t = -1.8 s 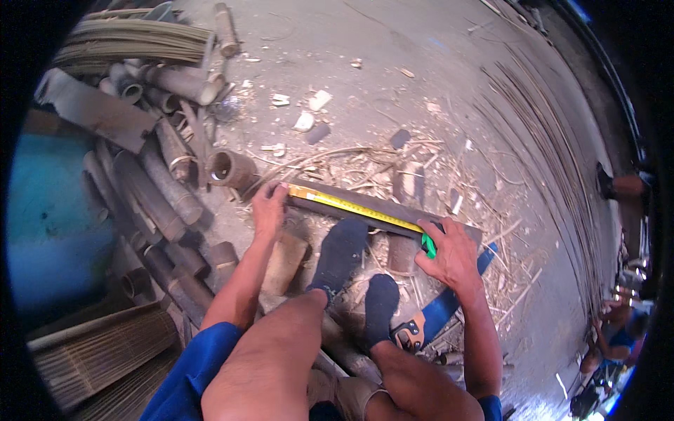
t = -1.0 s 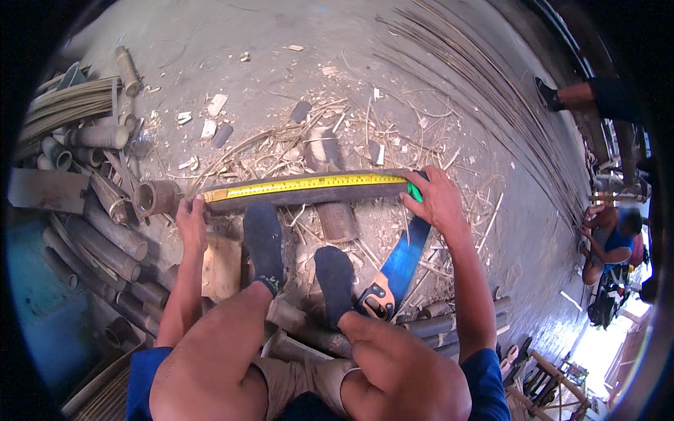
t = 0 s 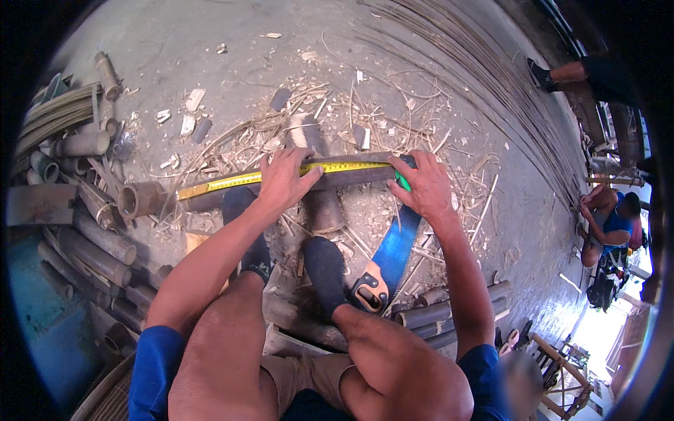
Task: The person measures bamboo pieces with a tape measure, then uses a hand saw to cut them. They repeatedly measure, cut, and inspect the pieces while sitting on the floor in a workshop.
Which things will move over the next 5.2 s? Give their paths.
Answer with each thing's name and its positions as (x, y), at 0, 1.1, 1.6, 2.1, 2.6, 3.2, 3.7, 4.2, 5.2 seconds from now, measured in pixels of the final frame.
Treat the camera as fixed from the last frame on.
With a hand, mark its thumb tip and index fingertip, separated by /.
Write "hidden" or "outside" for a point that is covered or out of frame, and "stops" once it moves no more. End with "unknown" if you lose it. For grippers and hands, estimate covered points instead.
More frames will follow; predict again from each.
green tape measure with yellow blade: (403, 180) (389, 160) (433, 184) (444, 272) stops
long dark bamboo tube: (301, 179) (300, 177) (301, 175) (289, 182) (304, 154) (310, 127) (320, 164) (322, 167) (326, 167)
hand saw with blue blade: (390, 259) (390, 259) (390, 259) (390, 259) (392, 250) (439, 265) (416, 243) (389, 236) (371, 195)
left hand: (319, 172)/(307, 154) (315, 172)/(302, 122) (317, 173)/(291, 124) (322, 175)/(290, 154) (306, 149)/(288, 143) (327, 119)/(304, 116) (353, 160)/(324, 153) (348, 161)/(322, 152) (346, 178)/(326, 153)
right hand: (394, 184)/(393, 158) (378, 166)/(376, 149) (424, 179)/(430, 166) (394, 285)/(411, 268) (348, 309)/(350, 288) (411, 312)/(418, 297) (405, 319)/(424, 290) (388, 311)/(407, 284) (370, 251)/(384, 222)

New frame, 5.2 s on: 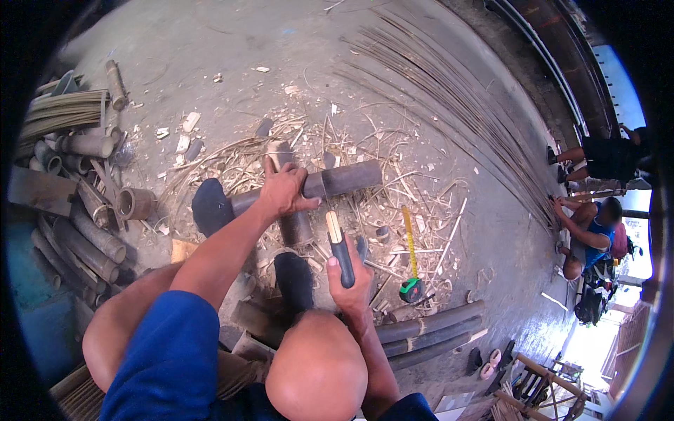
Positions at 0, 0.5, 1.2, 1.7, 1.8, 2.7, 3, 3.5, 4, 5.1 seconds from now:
hand saw with blue blade: (330, 207) (333, 218) (331, 208) (332, 209) (342, 256) (331, 203) (340, 241) (343, 248) (346, 261) (337, 228)
right hand: (332, 260)/(346, 235) (337, 276)/(351, 250) (333, 266)/(349, 239) (338, 270)/(351, 244) (347, 308)/(360, 280) (334, 266)/(347, 243) (342, 303)/(358, 276) (344, 304)/(358, 275) (347, 312)/(360, 284) (340, 285)/(352, 257)

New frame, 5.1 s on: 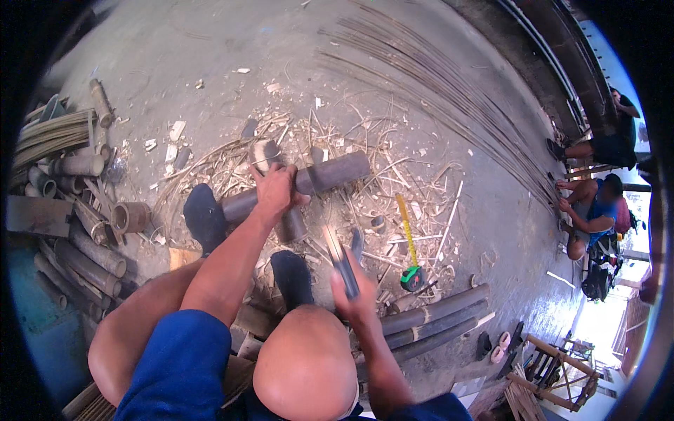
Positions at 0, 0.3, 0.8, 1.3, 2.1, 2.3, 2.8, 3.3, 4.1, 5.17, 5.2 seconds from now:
hand saw with blue blade: (325, 223) (336, 251) (329, 239) (324, 223) (326, 235) (314, 195) (311, 189) (310, 186) (337, 273) (337, 271) (332, 262)
right hand: (335, 280)/(346, 251) (342, 304)/(355, 274) (338, 291)/(348, 264) (330, 277)/(342, 248) (333, 291)/(346, 263) (322, 255)/(332, 231) (320, 247)/(329, 227) (320, 248)/(330, 226) (344, 321)/(357, 292) (344, 321)/(356, 293) (340, 308)/(351, 281)

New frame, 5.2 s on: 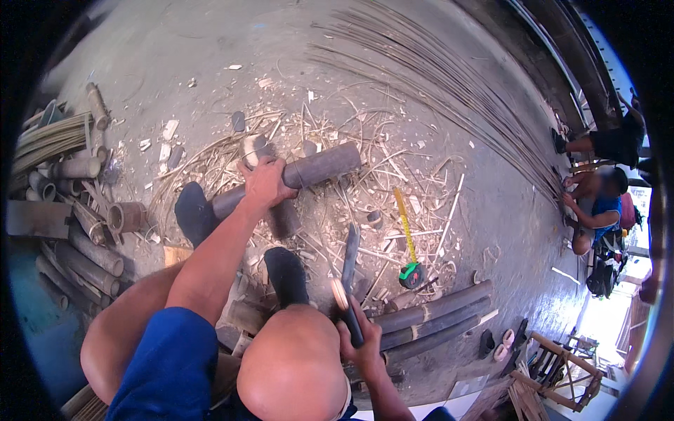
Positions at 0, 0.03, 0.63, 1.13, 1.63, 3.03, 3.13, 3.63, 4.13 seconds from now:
hand saw with blue blade: (330, 264) (325, 255) (318, 223) (322, 235) (327, 253) (312, 207) (327, 253) (319, 225) (309, 197)
right hand: (338, 316)/(350, 287) (333, 303)/(344, 275) (326, 276)/(336, 249) (329, 286)/(342, 259) (335, 304)/(345, 277) (318, 265)/(329, 239) (334, 304)/(345, 277) (325, 276)/(336, 251) (318, 246)/(330, 223)

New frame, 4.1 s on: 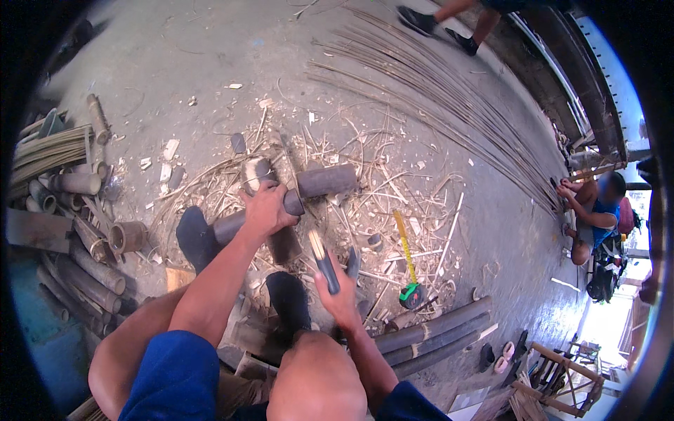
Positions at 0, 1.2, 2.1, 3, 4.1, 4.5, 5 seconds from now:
long dark bamboo tube: (280, 200) (254, 219) stops
hand saw with blue blade: (311, 226) (402, 235) stops
dark steel machete: (353, 266) (354, 283) (363, 284) (370, 280) (450, 317) (380, 276) (405, 280)
short bamboo section: hidden (326, 218) (326, 246) (330, 249) (339, 241) (334, 238) (319, 229)
left hand: (294, 222)/(283, 192) (336, 243)/(315, 204) (316, 244)/(302, 215) (329, 244)/(332, 225) (332, 235)/(331, 226) (324, 232)/(321, 223) (320, 235)/(312, 222)
right hand: (319, 275)/(331, 251) (338, 315)/(353, 304) (335, 306)/(341, 303) (333, 298)/(335, 303) (343, 288)/(351, 283) (335, 291)/(341, 294) (350, 282)/(368, 272)

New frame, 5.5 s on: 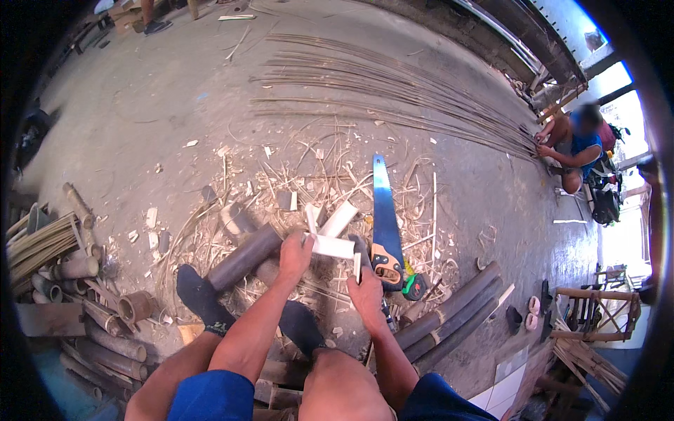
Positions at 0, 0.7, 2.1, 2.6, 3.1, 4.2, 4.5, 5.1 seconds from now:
short bamboo section: (330, 246) (323, 227) (350, 39) hidden hidden hidden hidden hidden
left hand: (311, 236)/(303, 240) (319, 219)/(301, 208) (288, 216)/(288, 208) (301, 216)/(293, 195) (289, 214)/(285, 194) (302, 285)/(304, 241) (178, 295)/(166, 260) (220, 360)/(209, 347)
right hand: (350, 276)/(358, 272) (327, 212)/(335, 212) (399, 68)/(378, 72) (323, 267)/(319, 266) (321, 282)/(318, 279) (430, 112)/(408, 111) (313, 166)/(310, 145) (338, 354)/(338, 346)

